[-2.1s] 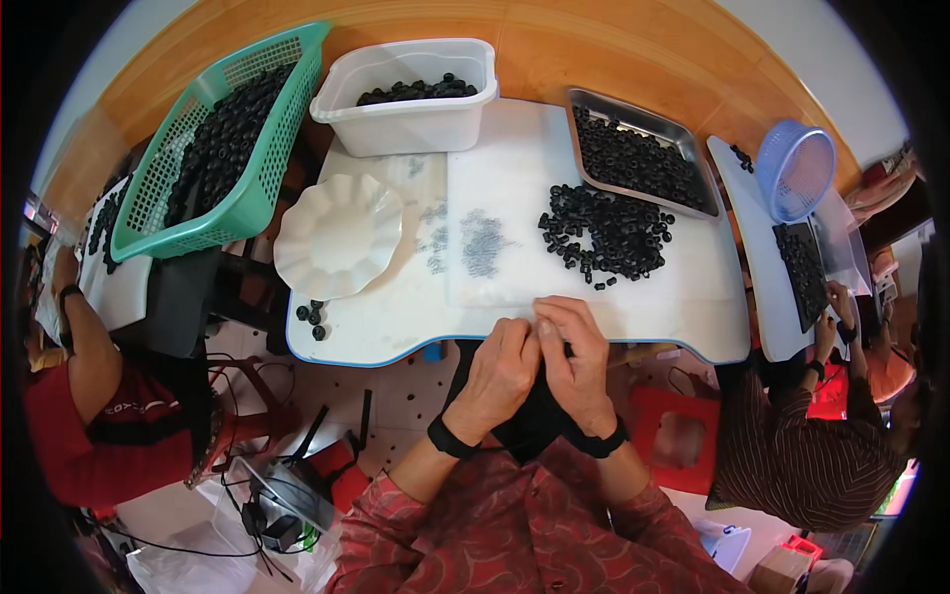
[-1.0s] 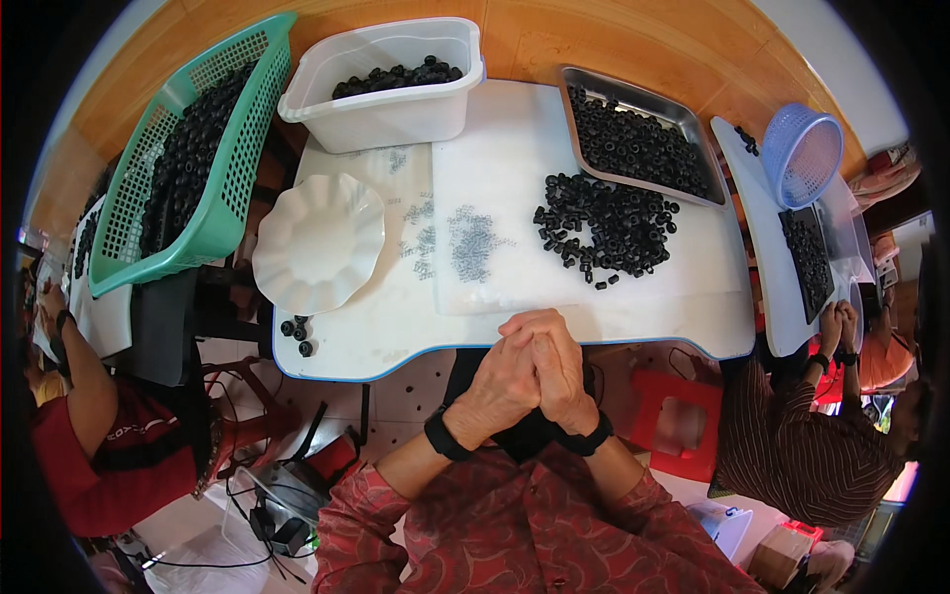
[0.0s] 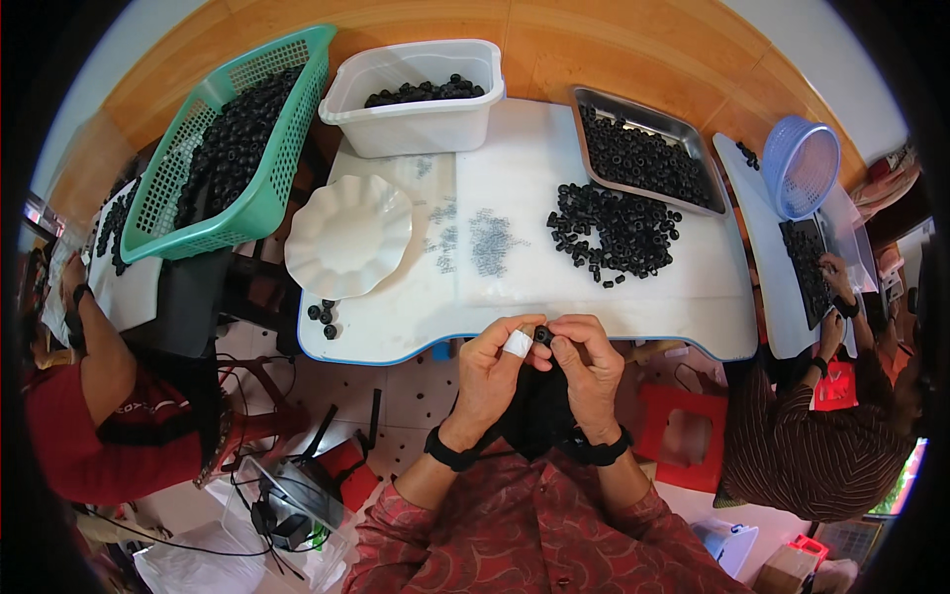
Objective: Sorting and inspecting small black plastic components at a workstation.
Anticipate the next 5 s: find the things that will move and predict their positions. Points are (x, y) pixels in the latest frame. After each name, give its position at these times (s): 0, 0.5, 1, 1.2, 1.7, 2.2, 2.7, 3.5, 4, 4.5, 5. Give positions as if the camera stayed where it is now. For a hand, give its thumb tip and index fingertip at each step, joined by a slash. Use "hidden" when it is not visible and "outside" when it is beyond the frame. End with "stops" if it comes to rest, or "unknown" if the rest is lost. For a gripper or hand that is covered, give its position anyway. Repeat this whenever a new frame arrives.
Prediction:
black plastic cap: (542, 336) (555, 349) (466, 134) hidden hidden hidden hidden hidden hidden hidden hidden
black plastic cap: hidden hidden hidden hidden hidden hidden hidden hidden (582, 325) (547, 359) (541, 360)
left hand: (528, 333)/(540, 319) (540, 348)/(557, 336) (450, 133)/(465, 131) (401, 74)/(410, 76) (518, 267)/(526, 253) (526, 344)/(535, 332) (539, 360)/(547, 348) (543, 366)/(551, 351) (541, 361)/(553, 340) (538, 361)/(547, 344) (530, 361)/(543, 345)
right hand: (555, 340)/(555, 330) (565, 347)/(562, 345) (571, 332)/(576, 331) (566, 334)/(570, 331) (573, 331)/(574, 325) (648, 265)/(642, 233) (627, 262)/(617, 246) (623, 259)/(620, 248) (593, 329)/(588, 312) (558, 359)/(557, 347) (557, 357)/(557, 349)

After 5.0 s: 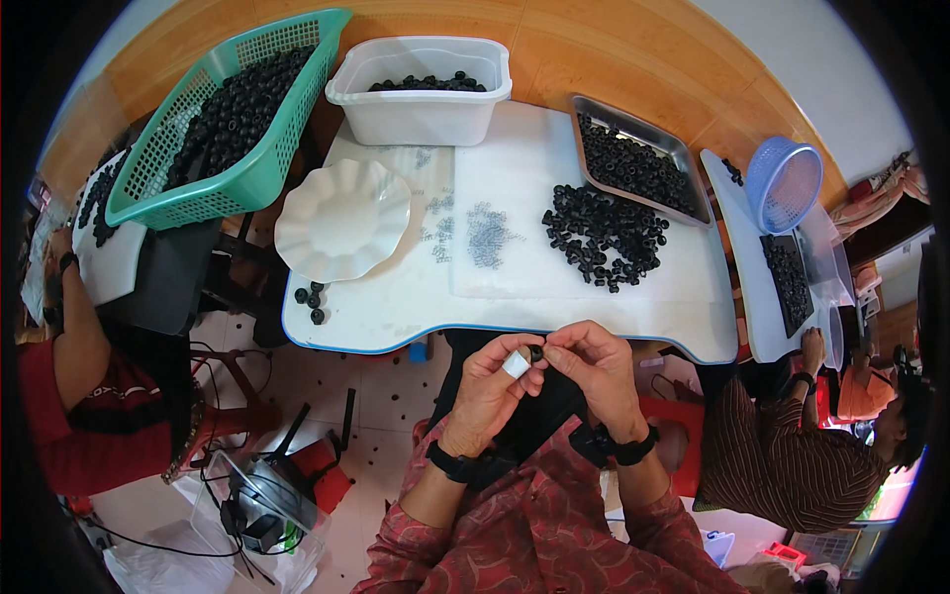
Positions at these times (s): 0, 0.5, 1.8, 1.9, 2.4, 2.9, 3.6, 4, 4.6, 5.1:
black plastic cap: (534, 353) (538, 356) (530, 347) (528, 344) (507, 339) stops
tiny metal spring: hidden hidden hidden hidden hidden hidden hidden hidden (528, 288) (515, 329)
left hand: (524, 354)/(537, 339) (527, 358)/(538, 339) (518, 347)/(528, 331) (517, 346)/(527, 330) (496, 339)/(505, 323) stops
right hand: (552, 350)/(551, 342) (552, 355)/(555, 345) (587, 284)/(589, 278) (581, 282)/(583, 276) (509, 270)/(509, 262) (522, 269)/(527, 267) (525, 271)/(527, 271) (535, 277)/(537, 277) (533, 285)/(529, 290) (527, 323)/(524, 322)

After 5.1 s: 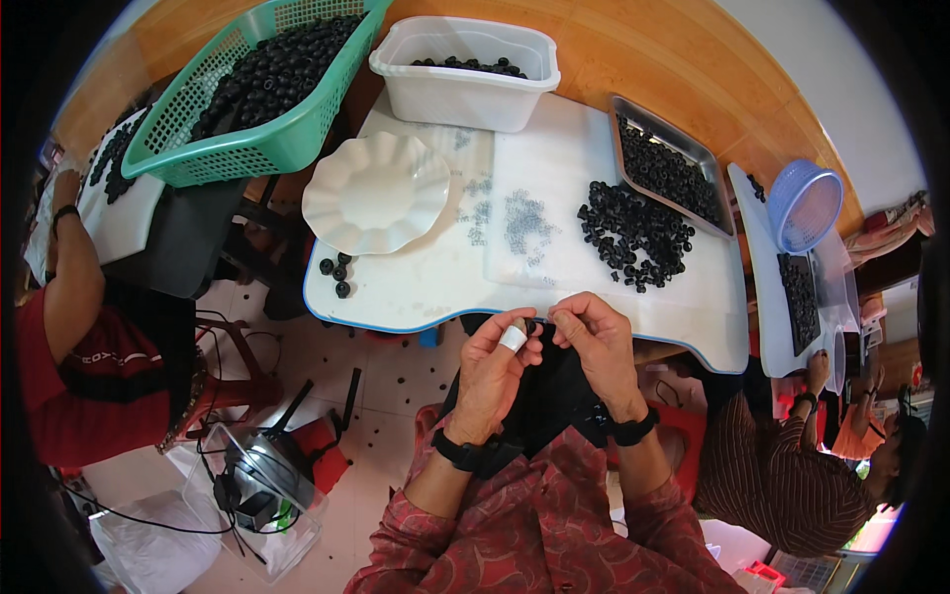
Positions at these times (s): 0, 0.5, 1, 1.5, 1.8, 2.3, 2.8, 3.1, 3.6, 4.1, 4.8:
black plastic cap: (530, 325) (542, 358) (542, 332) (544, 336) (542, 343) (539, 336) (538, 338) (538, 336) (538, 334) (538, 335) (547, 339)
small black plastic insert: hidden hidden hidden hidden hidden hidden hidden hidden hidden (603, 298) (573, 338)
left hand: (518, 327)/(529, 310) (533, 335)/(544, 320) (530, 333)/(543, 318) (534, 337)/(544, 320) (533, 342)/(547, 326) (525, 337)/(539, 322) (526, 338)/(537, 323) (527, 338)/(537, 322) (525, 335)/(538, 321) (527, 336)/(538, 320) (532, 338)/(545, 323)
right hand: (558, 314)/(554, 313) (560, 322)/(557, 320) (561, 332)/(559, 333) (557, 338)/(560, 335) (556, 339)/(557, 337) (557, 342)/(555, 339) (560, 344)/(554, 339) (619, 290)/(619, 284) (615, 277)/(619, 272) (605, 304)/(604, 289) (575, 345)/(574, 327)

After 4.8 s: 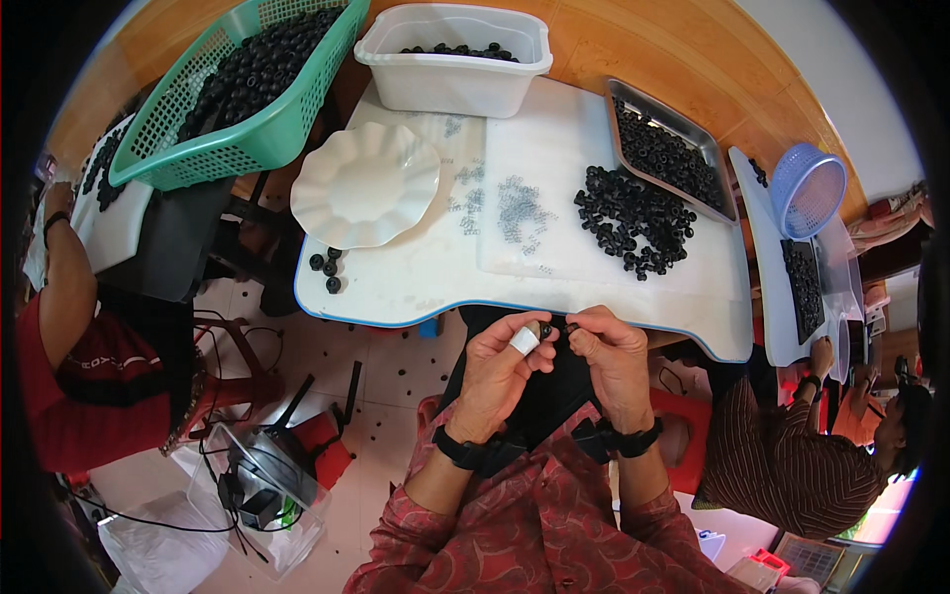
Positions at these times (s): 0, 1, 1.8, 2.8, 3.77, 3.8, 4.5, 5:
left hand: (529, 330)/(543, 313) (529, 331)/(542, 314) (529, 335)/(540, 313) (525, 334)/(537, 315) (526, 335)/(535, 317) (526, 333)/(535, 315) (518, 302)/(537, 284) (528, 313)/(543, 290)
right hand: (574, 336)/(572, 318) (557, 335)/(557, 317) (558, 336)/(558, 320) (556, 339)/(556, 322) (547, 341)/(549, 328) (546, 339)/(548, 327) (539, 303)/(542, 299) (554, 305)/(548, 300)

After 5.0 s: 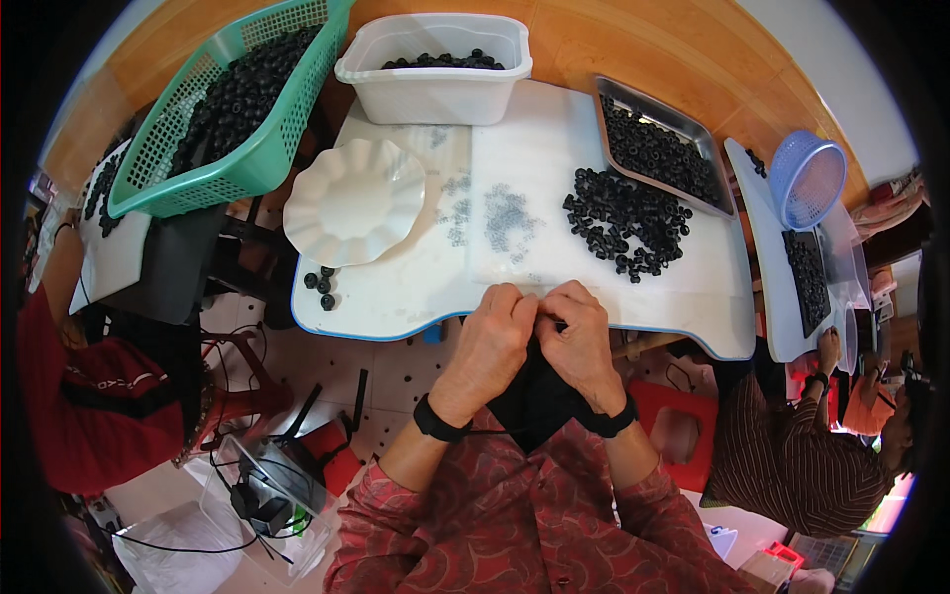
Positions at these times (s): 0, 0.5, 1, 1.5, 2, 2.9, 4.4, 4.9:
left hand: (520, 322)/(533, 299) (530, 338)/(541, 307) (535, 345)/(544, 320) (539, 348)/(546, 323) (545, 347)/(555, 318) (526, 318)/(542, 298) (526, 365)/(539, 336) (531, 363)/(540, 347)
right hand: (546, 313)/(540, 307) (539, 300)/(506, 294) (541, 307)/(519, 304) (544, 317)/(528, 307) (556, 309)/(539, 302) (572, 308)/(572, 287) (550, 360)/(549, 353) (546, 367)/(552, 362)

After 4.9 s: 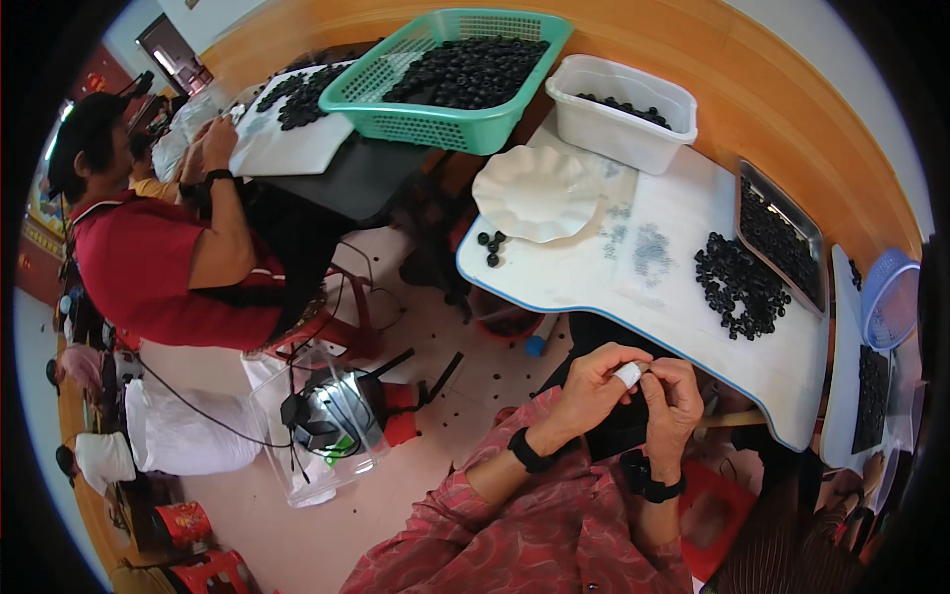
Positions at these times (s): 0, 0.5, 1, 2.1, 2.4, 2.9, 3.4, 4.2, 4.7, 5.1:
black plastic cap: hidden hidden hidden (646, 404) (644, 397) (641, 396) (632, 368) hidden hidden hidden
left hand: (636, 368)/(648, 357) (640, 381)/(653, 370) (631, 396)/(645, 388) (640, 393)/(651, 388) (638, 385)/(652, 385) (637, 389)/(650, 371) (623, 369)/(636, 353) (607, 357)/(620, 352) (620, 371)/(631, 363) (623, 372)/(634, 366)
right hand: (647, 376)/(653, 372) (655, 386)/(652, 385) (649, 400)/(650, 406) (658, 405)/(649, 407) (659, 402)/(652, 406) (654, 388)/(655, 394) (642, 372)/(646, 366) (725, 172)/(719, 173) (731, 322)/(732, 321) (722, 319)/(730, 319)

